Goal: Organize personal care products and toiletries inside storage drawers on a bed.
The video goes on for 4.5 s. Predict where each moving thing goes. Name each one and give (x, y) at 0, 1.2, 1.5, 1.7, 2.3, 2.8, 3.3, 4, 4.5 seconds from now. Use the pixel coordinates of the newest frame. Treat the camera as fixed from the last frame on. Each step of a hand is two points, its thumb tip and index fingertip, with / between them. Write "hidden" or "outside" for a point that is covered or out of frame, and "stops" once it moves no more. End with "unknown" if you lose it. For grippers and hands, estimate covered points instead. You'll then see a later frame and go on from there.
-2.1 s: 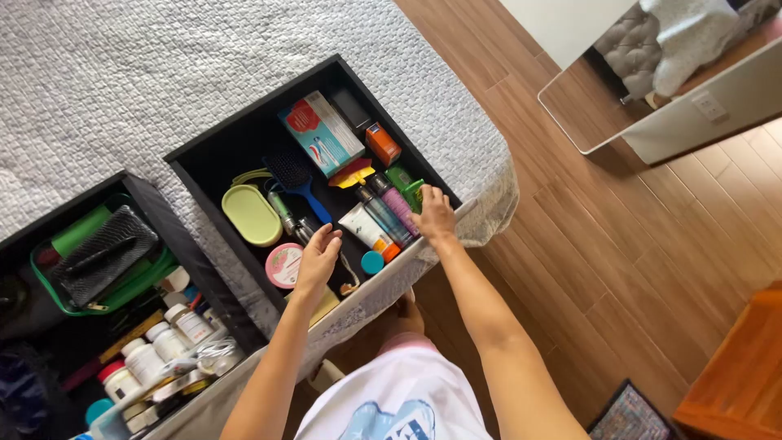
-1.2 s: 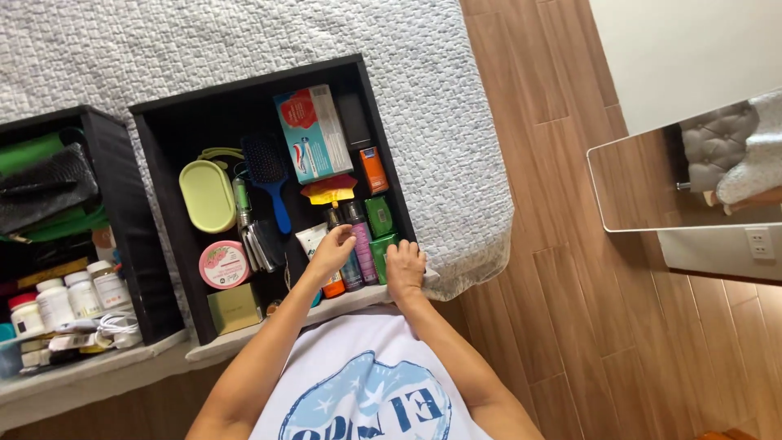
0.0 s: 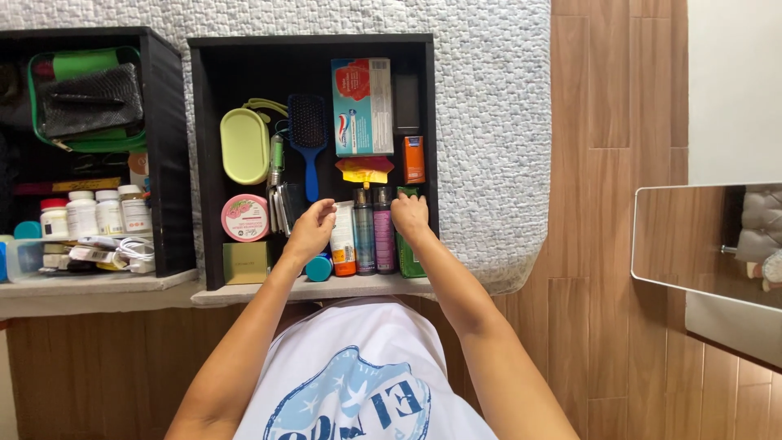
small jar with teal lid: (318, 268) (318, 268) (318, 268) (318, 268) (329, 266) hidden hidden (304, 284) (304, 284)
green soap box: (408, 198) (405, 202) (404, 203) (406, 214) stops
left hand: (334, 214)/(332, 201) (330, 219)/(330, 207) (329, 220)/(329, 209) (326, 229)/(326, 218) (331, 275)/(332, 251) (342, 258)/(334, 247) (351, 267)/(340, 249) (353, 275)/(347, 259) (369, 276)/(364, 256)
right hand: (399, 208)/(398, 207) (405, 203)/(399, 186) (393, 223)/(391, 217) (392, 235)/(390, 231) (372, 268)/(361, 238) (368, 275)/(363, 240) (372, 262)/(391, 246) (372, 257)/(386, 243) (369, 259)/(376, 248)

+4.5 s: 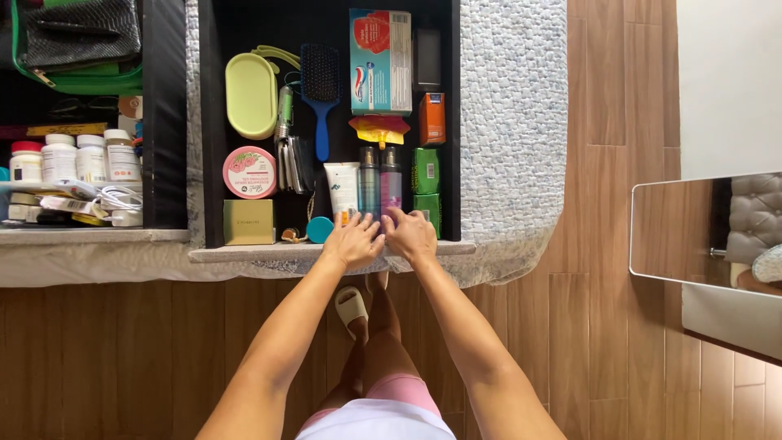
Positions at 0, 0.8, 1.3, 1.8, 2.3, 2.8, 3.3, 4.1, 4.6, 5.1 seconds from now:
white tube with orange cap: (343, 193) (337, 196) (344, 195) (359, 193) stops
small jar with teal lid: (319, 229) (319, 229) (334, 218) (335, 213) (336, 209) (340, 222) stops
black and silver wallet: (295, 164) (295, 164) (295, 164) (295, 164) (295, 164) (303, 149) (316, 203) (313, 201) (314, 204) (307, 193)
left hand: (381, 238)/(376, 219) (391, 224)/(384, 191) (345, 227)/(329, 211) (365, 211)/(341, 180) (350, 219)/(329, 200) (321, 164)/(275, 140) (323, 216)/(304, 212) (330, 202)/(293, 196) (322, 196)/(306, 186) (343, 228)/(320, 185)

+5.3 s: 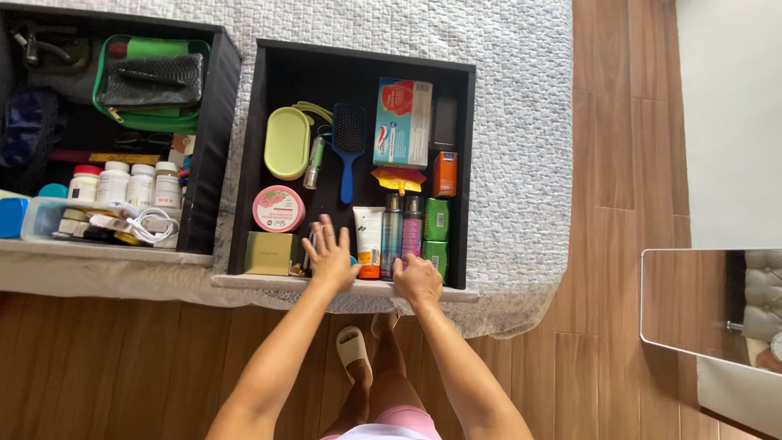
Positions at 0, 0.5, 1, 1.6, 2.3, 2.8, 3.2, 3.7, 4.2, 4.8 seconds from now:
left hand: (356, 272)/(339, 230) (382, 265)/(366, 250) (385, 268)/(367, 253) (403, 174)/(395, 149) (397, 191)/(395, 166) (366, 172)/(357, 147) (314, 190)/(298, 166) (306, 267)/(288, 241) (290, 283)/(285, 258) (291, 268)/(282, 258)
right hand: (398, 259)/(404, 261) (394, 257)/(400, 259) (397, 258)/(403, 262) (441, 154)/(443, 140) (431, 164)/(443, 135) (452, 136)/(450, 130) (393, 179)/(388, 169) (351, 261)/(348, 251) (340, 265)/(346, 254) (342, 270)/(346, 258)

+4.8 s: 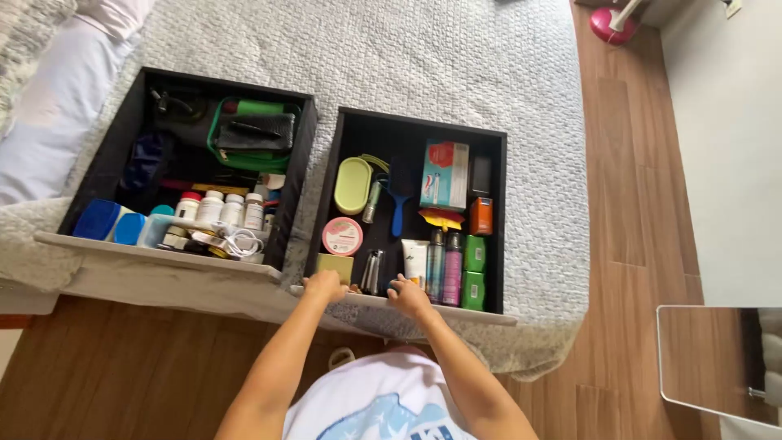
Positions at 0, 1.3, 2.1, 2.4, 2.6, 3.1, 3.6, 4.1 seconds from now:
lime green zip pouch: (353, 185) (340, 182) (387, 152) (413, 180) (418, 186) (415, 170) (380, 142) (410, 155)
left hand: (347, 284)/(338, 277) (335, 191)/(334, 180) (370, 131)/(400, 150) (397, 150)/(423, 168) (402, 154)/(422, 171) (392, 139)/(423, 153) (352, 138)/(384, 138) (393, 131)/(407, 127)
right hand: (388, 290)/(391, 280) (348, 194)/(358, 199) (419, 155)/(415, 163) (455, 159)/(440, 156) (458, 161)/(453, 149) (447, 150)/(453, 139) (393, 195)/(398, 186) (420, 173)/(423, 150)

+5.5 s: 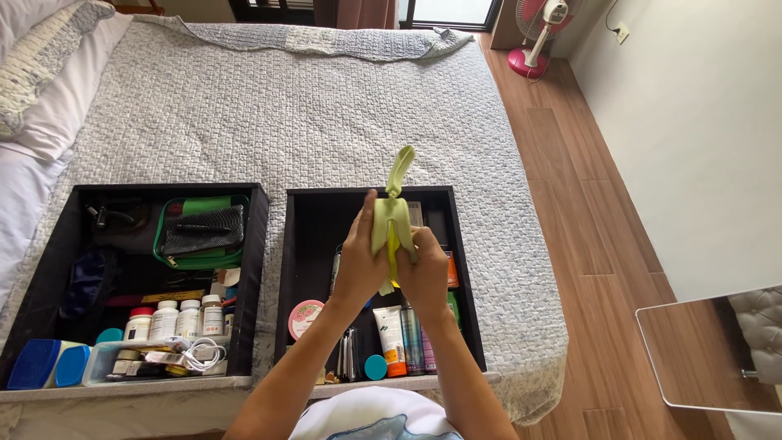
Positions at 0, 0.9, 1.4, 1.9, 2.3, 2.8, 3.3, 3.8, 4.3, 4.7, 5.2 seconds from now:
lime green zip pouch: (391, 235) (396, 240) (392, 247) (394, 236) (383, 234) (378, 225) (371, 246) (349, 257) (317, 271) (288, 281) (293, 260)
green and clear tube with teal cord: (336, 271) (336, 271) (336, 271) (336, 271) (336, 271) (336, 271) (336, 271) (336, 271) (336, 271) (336, 271) (341, 251)
left hand: (385, 237)/(370, 190) (404, 266)/(406, 249) (326, 215)/(399, 223) (395, 251)/(407, 242) (373, 225)/(381, 231) (362, 237)/(336, 215) (352, 252)/(351, 211) (331, 249)/(323, 233) (311, 266)/(308, 251) (289, 270)/(273, 268) (292, 248)/(282, 245)
right hand: (403, 243)/(404, 237) (406, 248)/(416, 237) (417, 241)/(422, 223) (425, 229)/(407, 227) (411, 236)/(409, 218) (400, 234)/(401, 213) (372, 254)/(371, 235) (370, 248)/(363, 232) (327, 242)/(323, 231) (333, 259)/(331, 260) (341, 275)/(355, 272)

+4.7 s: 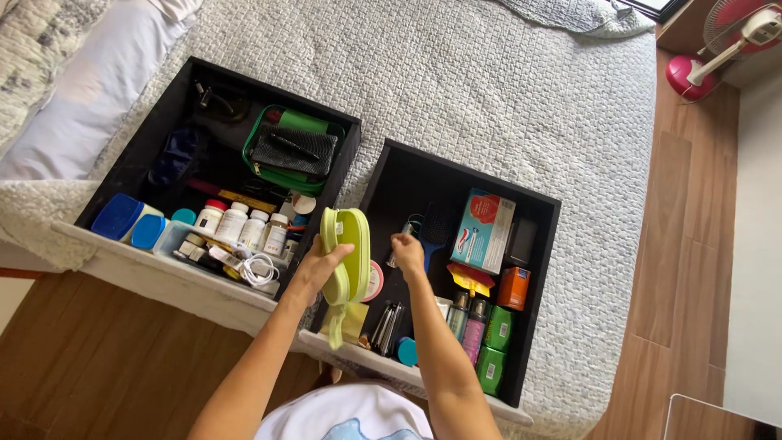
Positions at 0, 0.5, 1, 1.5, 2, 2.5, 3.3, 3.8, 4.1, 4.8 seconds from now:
lime green zip pouch: (346, 254) (358, 234) (365, 225) (405, 245) (417, 247) (425, 277) (423, 256) (414, 252) (420, 258) (410, 259)
green and clear tube with teal cord: (401, 241) (405, 232) (417, 196) (410, 247) (418, 256) (434, 281) (421, 281) (415, 268) hidden hidden
left hand: (351, 249)/(336, 233) (362, 226)/(353, 212) (373, 221)/(361, 201) (395, 244)/(394, 210) (413, 251)/(420, 220) (423, 277)/(438, 248) (416, 241)/(426, 228) (410, 237)/(415, 222) (384, 228)/(425, 232) (376, 224)/(417, 232)
right hand: (393, 235)/(391, 234) (393, 250)/(408, 253) (406, 220)/(416, 207) (403, 270)/(418, 253) (443, 273)/(454, 263) (456, 223)/(449, 216) (425, 281)/(430, 262) (425, 297)/(438, 251) (443, 285)/(442, 255) (423, 301)/(419, 287)

